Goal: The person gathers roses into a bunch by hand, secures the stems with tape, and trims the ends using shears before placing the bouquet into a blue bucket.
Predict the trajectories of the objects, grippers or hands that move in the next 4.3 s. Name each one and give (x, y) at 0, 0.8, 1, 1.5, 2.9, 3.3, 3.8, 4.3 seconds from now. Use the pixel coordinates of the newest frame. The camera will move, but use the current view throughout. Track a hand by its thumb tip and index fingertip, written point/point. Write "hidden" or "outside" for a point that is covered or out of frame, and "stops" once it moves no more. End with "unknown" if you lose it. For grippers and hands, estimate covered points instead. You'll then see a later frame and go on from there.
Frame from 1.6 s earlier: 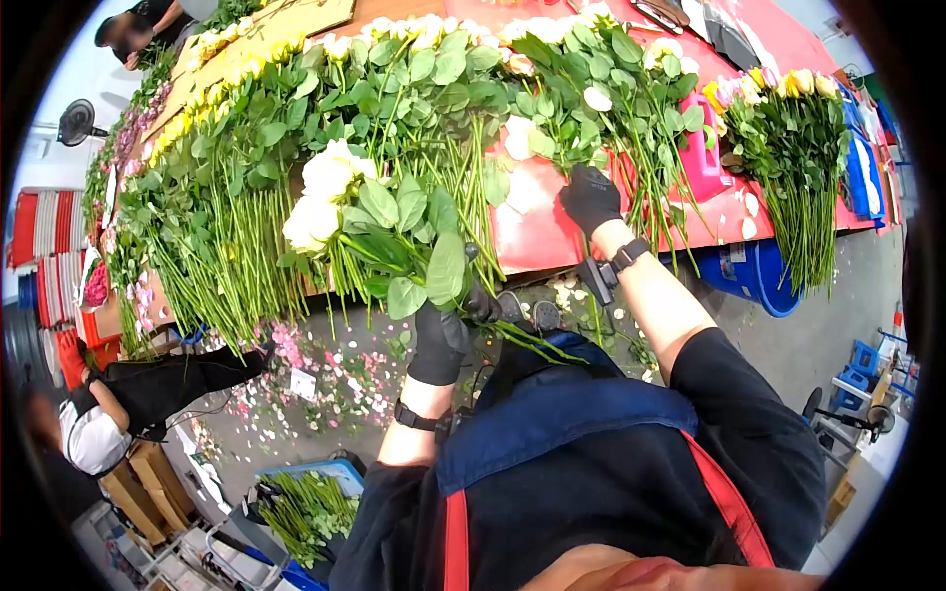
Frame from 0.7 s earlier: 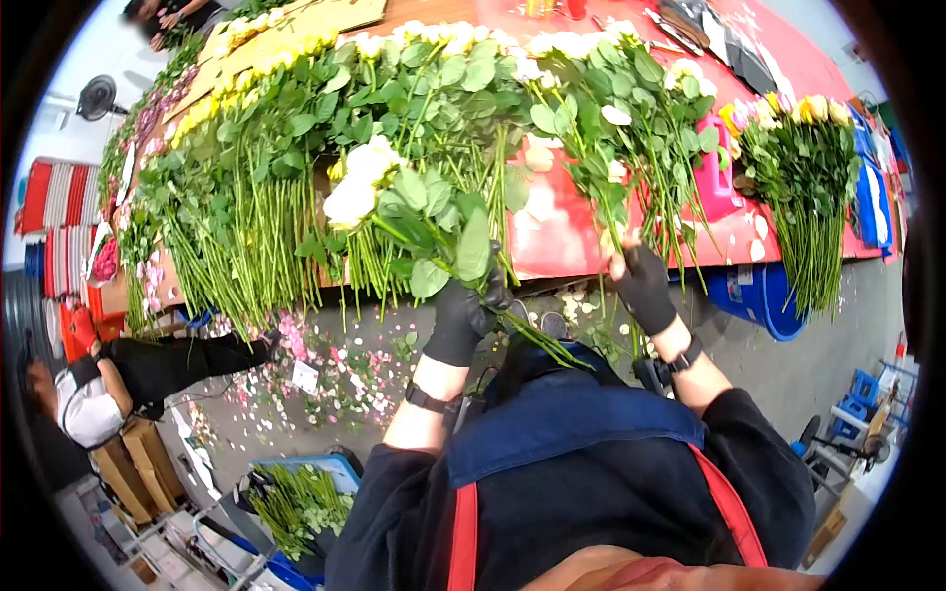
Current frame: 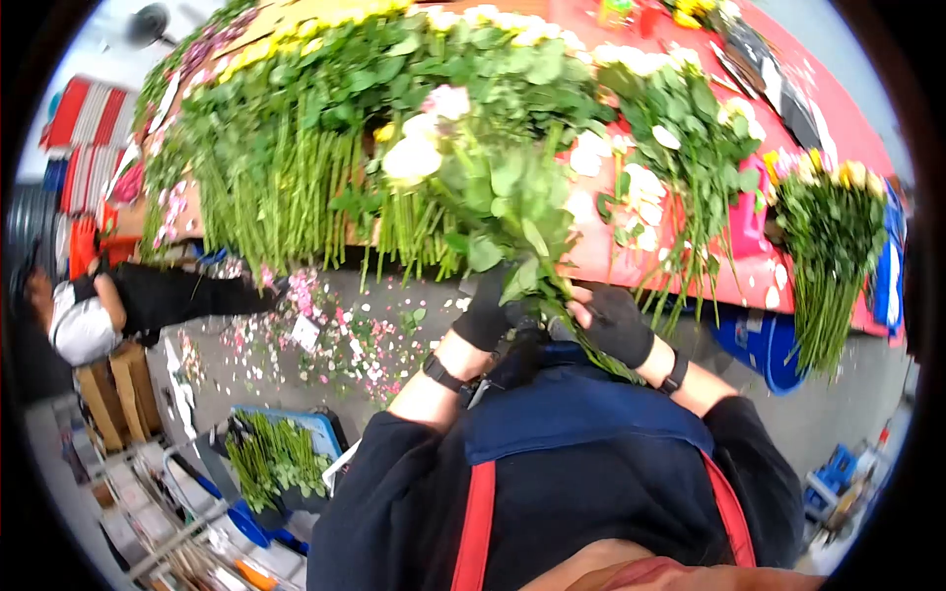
mixed rose bouquet: (503, 229) (445, 251) (446, 255) (458, 251) (438, 310) (427, 300) (466, 242) (492, 265)
handful of cream roses: (658, 133) (663, 129) (669, 131) (665, 167) (686, 129) (682, 142) stops
thin leafy rose stem: hidden (610, 226) (610, 226) (610, 226) (610, 226) (616, 235) (593, 212) (549, 290)
left hand: (535, 257)/(567, 243) (458, 248)/(480, 264) (457, 249)/(482, 270) (475, 249)/(500, 263) (447, 301)/(468, 305) (438, 292)/(459, 297) (482, 246)/(509, 244) (502, 269)/(517, 258)
right hand: (572, 309)/(567, 291) (629, 173)/(636, 177) (699, 147)/(680, 140) (675, 188)/(665, 179) (689, 183)/(697, 170) (608, 267)/(619, 261) (624, 283)/(617, 276) (616, 350)/(601, 335)

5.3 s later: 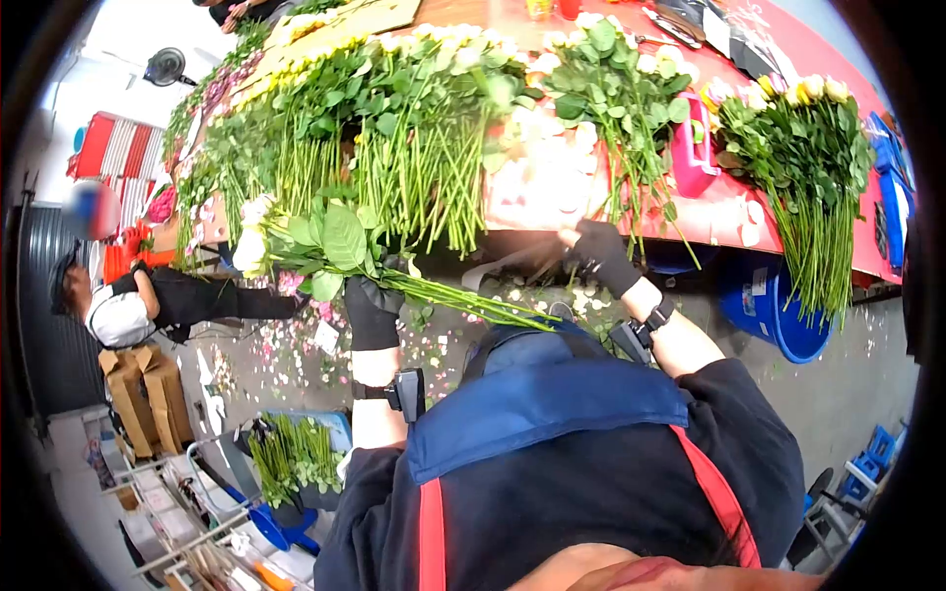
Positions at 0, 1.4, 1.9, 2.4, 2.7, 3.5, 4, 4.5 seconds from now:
mixed rose bouquet: (347, 259) (269, 201) (276, 186) (276, 183) (265, 213) (260, 234) stops
peach rose: hidden (348, 107) (292, 168) (276, 174) hidden hidden hidden hidden
yellow rose: hidden hidden hidden hidden hidden hidden (332, 124) (298, 112)
left hand: (355, 260)/(373, 252) (273, 209)/(287, 199) (276, 192)/(293, 182) (289, 199)/(306, 191) (273, 213)/(288, 202) (266, 238)/(279, 231) (261, 239)/(272, 231) (261, 244)/(271, 235)
right hand: (564, 238)/(563, 239) (351, 158)/(359, 155) (315, 212)/(319, 203) (302, 219)/(302, 205) (326, 153)/(338, 156) (353, 130)/(368, 134) (325, 153)/(331, 157) (293, 153)/(305, 155)

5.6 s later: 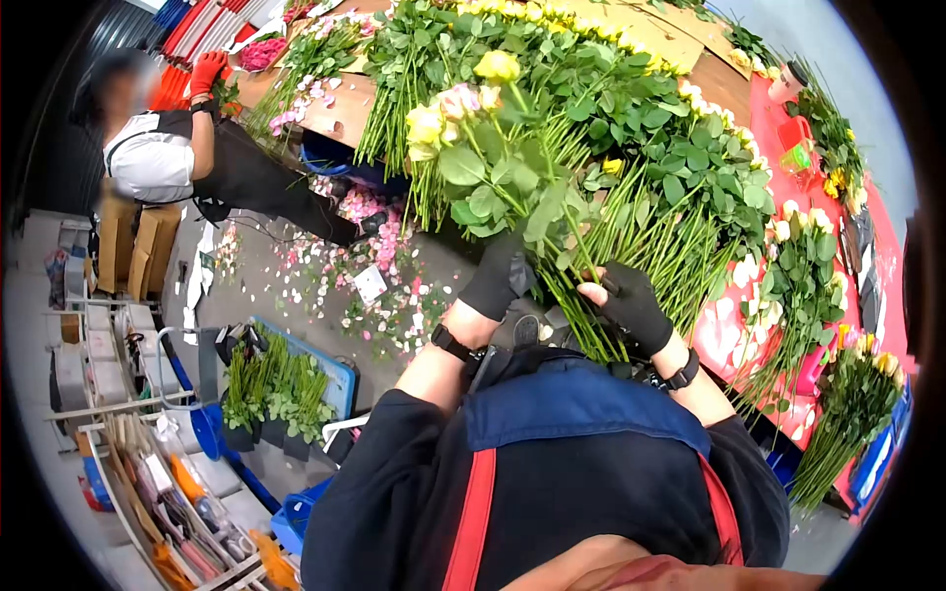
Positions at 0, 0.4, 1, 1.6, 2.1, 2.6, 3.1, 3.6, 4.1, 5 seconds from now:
mixed rose bouquet: (510, 199) (503, 210) (328, 180) (321, 214) (283, 146) (327, 124) (391, 146) (551, 215) (681, 262) (749, 264)
yellow rose: (544, 170) (510, 203) hidden hidden hidden hidden hidden hidden hidden hidden
pink rose: hidden hidden hidden (400, 57) (366, 45) (330, 112) hidden hidden hidden hidden
left hand: (529, 221)/(556, 213) (512, 229)/(544, 222) (343, 191)/(363, 189) (323, 230)/(333, 218) (288, 156)/(308, 149) (349, 162)/(365, 155) (407, 199)/(427, 195) (567, 237)/(587, 248) (689, 270)/(692, 286) (757, 278)/(765, 284)
right hand: (584, 289)/(599, 289) (571, 312)/(577, 297) (451, 191)/(468, 191) (394, 81)/(413, 79) (368, 70)/(375, 71) (341, 184)/(342, 177) (409, 234)/(406, 217) (666, 351)/(666, 344) (743, 381)/(740, 384) (745, 432)/(739, 425)

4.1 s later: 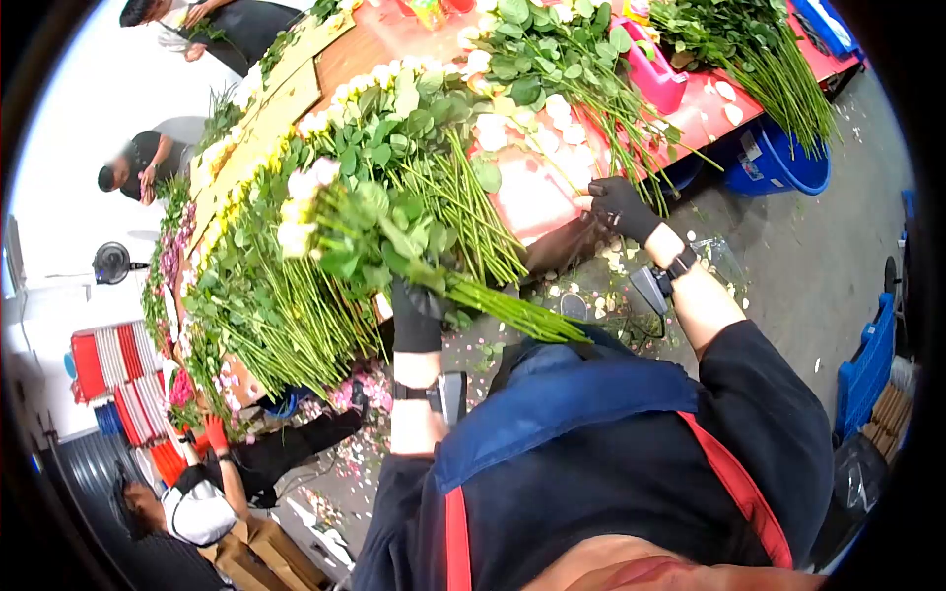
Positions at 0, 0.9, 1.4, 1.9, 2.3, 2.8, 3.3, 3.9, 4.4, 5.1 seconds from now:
mixed rose bouquet: (384, 254) (418, 171) (442, 148) (423, 142) (434, 158) (499, 168) (529, 176) (410, 231) (338, 311) (369, 241)
long-stemmed pale rose: (517, 140) (465, 169) (472, 169) (469, 156) (473, 185) hidden hidden (465, 220) (564, 169) (422, 241)
left hand: (390, 252)/(425, 240) (438, 163)/(454, 150) (448, 152)/(467, 144) (459, 161)/(472, 148) (469, 176)/(478, 167) (551, 244)/(562, 220) (553, 257)/(563, 237) (423, 223)/(441, 215) (339, 306)/(354, 293) (387, 234)/(403, 218)
right hand: (578, 203)/(585, 204) (596, 259)/(591, 257) (587, 273)/(588, 268) (597, 252)/(593, 247) (591, 278)/(587, 270) (585, 286)/(585, 272) (577, 299)/(586, 296) (579, 296)/(572, 289) (605, 255)/(595, 251) (529, 289)/(527, 280)

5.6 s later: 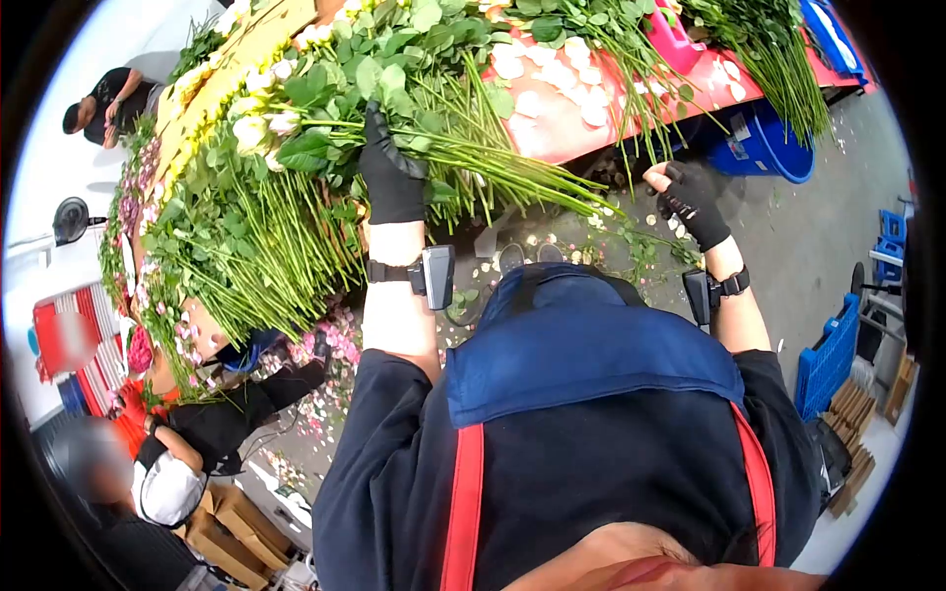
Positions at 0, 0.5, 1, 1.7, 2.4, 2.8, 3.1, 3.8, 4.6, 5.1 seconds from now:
mixed rose bouquet: (370, 136) (428, 100) (552, 60) (654, 61) (675, 88) (677, 77) (670, 84) (697, 88) (669, 83) (715, 83)
left hand: (368, 114)/(382, 96) (463, 94)/(460, 85) (609, 125)/(593, 89) (736, 102)/(728, 91) (729, 104)/(732, 108) (732, 99)/(736, 105) (710, 90)/(713, 97) (705, 108)/(703, 90) (712, 80)/(704, 79) (765, 89)/(744, 75)
right hand: (650, 176)/(647, 181) (571, 182)/(582, 145) (635, 173)/(644, 147) (733, 121)/(732, 104) (752, 114)/(747, 101) (754, 108)/(750, 107) (745, 133)/(736, 101) (748, 100)/(742, 78) (692, 40)/(694, 43) (728, 74)/(714, 62)

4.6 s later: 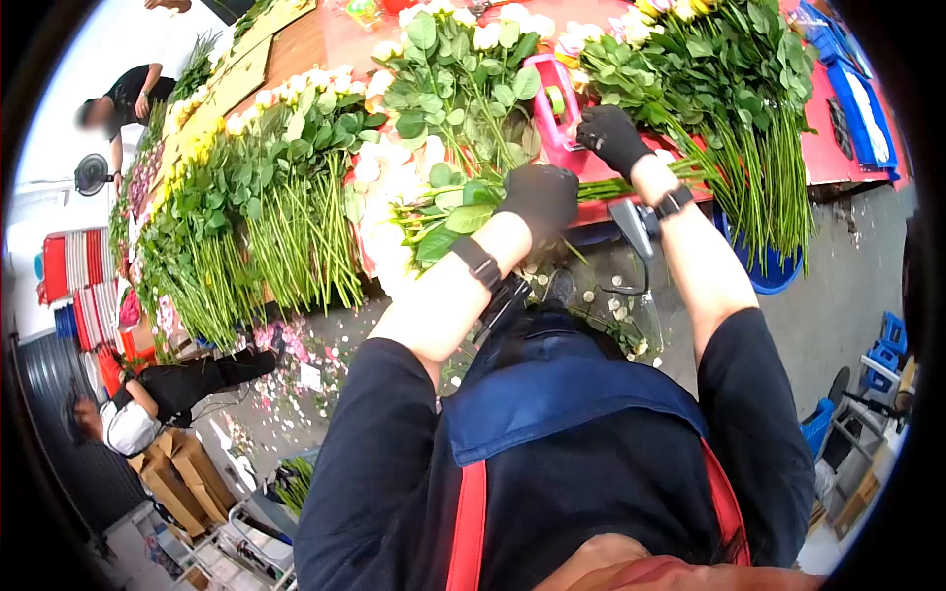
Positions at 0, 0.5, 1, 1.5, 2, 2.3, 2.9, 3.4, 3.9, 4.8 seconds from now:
mixed rose bouquet: (488, 210) (505, 229) (480, 187) (510, 290) (558, 306) (707, 342) (732, 349) (519, 294) (472, 333) (549, 318)
pruning shears: (496, 2) (496, 2) (496, 2) (496, 2) (496, 2) (496, 2) (496, 2) (496, 2) (594, 26) (871, 266)
left hand: (563, 201)/(557, 197) (608, 232)/(595, 203) (563, 179)/(539, 169) (579, 291)/(549, 286) (598, 305)/(580, 267) (711, 339)/(696, 316) (741, 336)/(725, 321) (546, 277)/(522, 266) (492, 311)/(478, 312) (629, 362)/(624, 355)
right hand: (571, 135)/(579, 137) (589, 193)/(583, 172) (566, 206)/(566, 190) (603, 274)/(600, 249) (622, 316)/(607, 300) (763, 344)/(774, 322) (777, 305)/(778, 292) (579, 2)/(581, 2) (497, 13)/(498, 10) (865, 293)/(850, 257)

